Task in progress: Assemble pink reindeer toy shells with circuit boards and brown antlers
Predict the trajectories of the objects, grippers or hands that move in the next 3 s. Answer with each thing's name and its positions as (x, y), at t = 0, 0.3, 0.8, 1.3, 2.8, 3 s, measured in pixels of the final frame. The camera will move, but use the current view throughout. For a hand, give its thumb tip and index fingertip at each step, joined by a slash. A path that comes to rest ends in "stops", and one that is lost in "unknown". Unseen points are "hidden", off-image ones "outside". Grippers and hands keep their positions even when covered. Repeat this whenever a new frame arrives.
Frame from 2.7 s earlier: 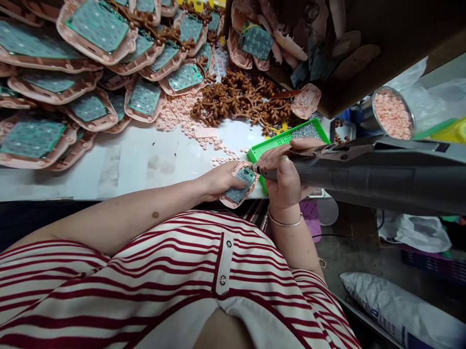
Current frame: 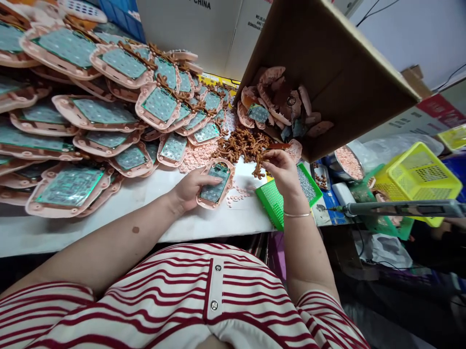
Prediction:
pink toy shell with fitted circuit board: (216, 183) (217, 190) (216, 181) (219, 191) (218, 201) (218, 202)
brown plastic antlers: (258, 169) (239, 186) (236, 184) (240, 176) (236, 182) (237, 182)
left hand: (225, 181)/(228, 175) (225, 188)/(232, 178) (226, 181)/(227, 172) (229, 194)/(232, 184) (228, 204)/(233, 196) (228, 205)/(233, 197)
right hand: (259, 162)/(263, 157) (242, 178)/(243, 171) (243, 176)/(242, 175) (244, 176)/(240, 168) (238, 179)/(238, 171) (238, 179)/(238, 172)

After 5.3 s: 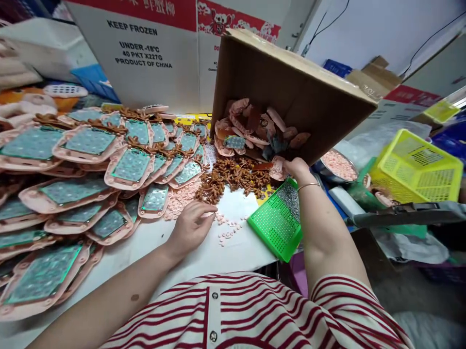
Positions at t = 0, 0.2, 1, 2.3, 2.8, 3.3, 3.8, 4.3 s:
pink reindeer toy shell: hidden (277, 163) (182, 230) (145, 201) (135, 206) (134, 238) (176, 229) (192, 222)
green and brown circuit board: (263, 166) (262, 167) hidden (188, 213) (188, 216) (194, 260) (169, 276) (186, 267)
left hand: (213, 213)/(217, 210) (215, 214)/(218, 211) (176, 192)/(211, 206) (129, 184)/(168, 173) (108, 187)/(166, 177) (116, 228)/(167, 192) (170, 221)/(201, 205) (191, 214)/(211, 214)

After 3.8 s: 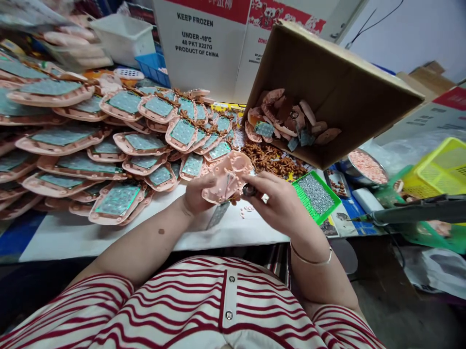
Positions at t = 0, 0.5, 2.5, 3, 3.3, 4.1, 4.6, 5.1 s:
pink reindeer toy shell: (228, 178) (233, 183) (222, 177) (231, 205) (233, 205) stops
green and brown circuit board: (218, 213) (223, 217) hidden (249, 183) (255, 176) (260, 184) (266, 188) (258, 183)
left hand: (218, 177)/(238, 174) (231, 177)/(244, 184) (231, 162)/(231, 161) (245, 189)/(245, 192) (251, 197)/(251, 196) (251, 196)/(247, 192) (249, 197)/(248, 194) (248, 200)/(249, 195)
right hand: (244, 195)/(234, 184) (244, 180)/(244, 178) unknown

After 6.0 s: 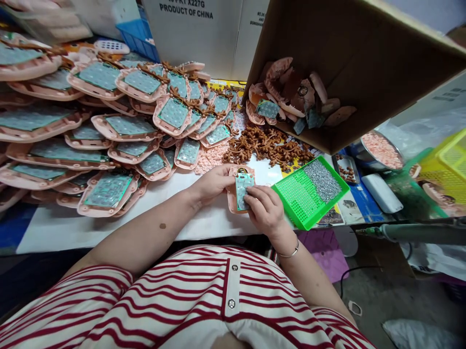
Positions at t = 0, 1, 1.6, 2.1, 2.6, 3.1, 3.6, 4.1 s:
grey electric screwdriver: (424, 233) (424, 233) (424, 233) (424, 233) (424, 233) (424, 233) (452, 236) (413, 217)
pink reindeer toy shell: (240, 189) (240, 189) (236, 188) (238, 181) (235, 183) (236, 183) (263, 223) (268, 223)
green and brown circuit board: (245, 192) (243, 191) (237, 194) (238, 184) (236, 183) (236, 183) (264, 224) (268, 223)
left hand: (250, 182)/(256, 176) (239, 181)/(249, 175) (246, 184)/(252, 174) (248, 186)/(252, 167) (248, 182)/(248, 170) (247, 184)/(248, 172) (276, 226)/(275, 213) (283, 225)/(276, 214)
right hand: (247, 202)/(240, 198) (241, 204)/(237, 195) (230, 204)/(237, 174) (228, 200)/(238, 169) (242, 188)/(248, 161) (242, 189)/(253, 162) (421, 240)/(425, 228) (359, 208)/(358, 191)

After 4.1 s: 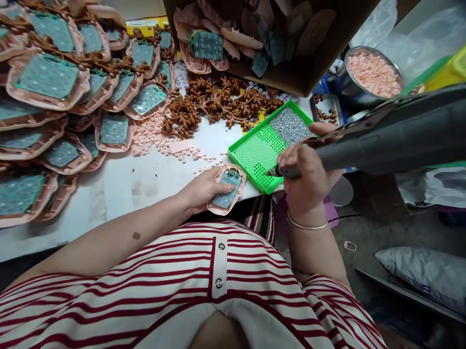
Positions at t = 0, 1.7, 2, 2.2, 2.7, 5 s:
grey electric screwdriver: (375, 141) (299, 142) (291, 138) (288, 137) (293, 138) (313, 143)
right hand: (305, 145)/(309, 122) (249, 156)/(237, 132) (249, 147)/(252, 161) (253, 146)/(254, 159) (249, 147)/(248, 157) (234, 155)/(239, 135)

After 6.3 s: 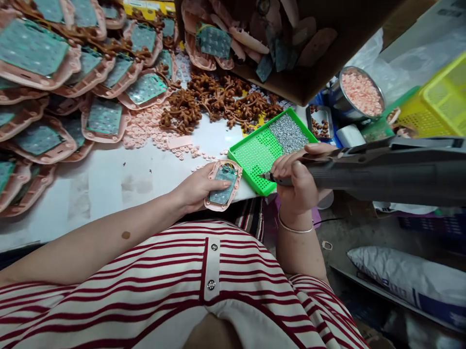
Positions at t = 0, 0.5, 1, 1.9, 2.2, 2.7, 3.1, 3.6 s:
grey electric screwdriver: (371, 172) (361, 177) (360, 181) (339, 206) (339, 206) (359, 202) (388, 186) (388, 186)
pink reindeer toy shell: (223, 185) (224, 181) (221, 178) (218, 177) (219, 177) (219, 177) (180, 163) (164, 149)
green and brown circuit board: (223, 185) (224, 181) (221, 179) (219, 178) (220, 178) (219, 178) (180, 164) (164, 150)
left hand: (235, 185)/(236, 172) (234, 178)/(231, 167) (234, 174)/(228, 165) (232, 173)/(225, 158) (231, 173)/(227, 160) (231, 175)/(226, 161) (190, 161)/(194, 147) (170, 142)/(177, 132)
right hand: (293, 165)/(298, 153) (278, 172)/(278, 152) (286, 174)/(296, 163) (256, 199)/(260, 176) (249, 195)/(260, 183) (282, 198)/(295, 164) unknown

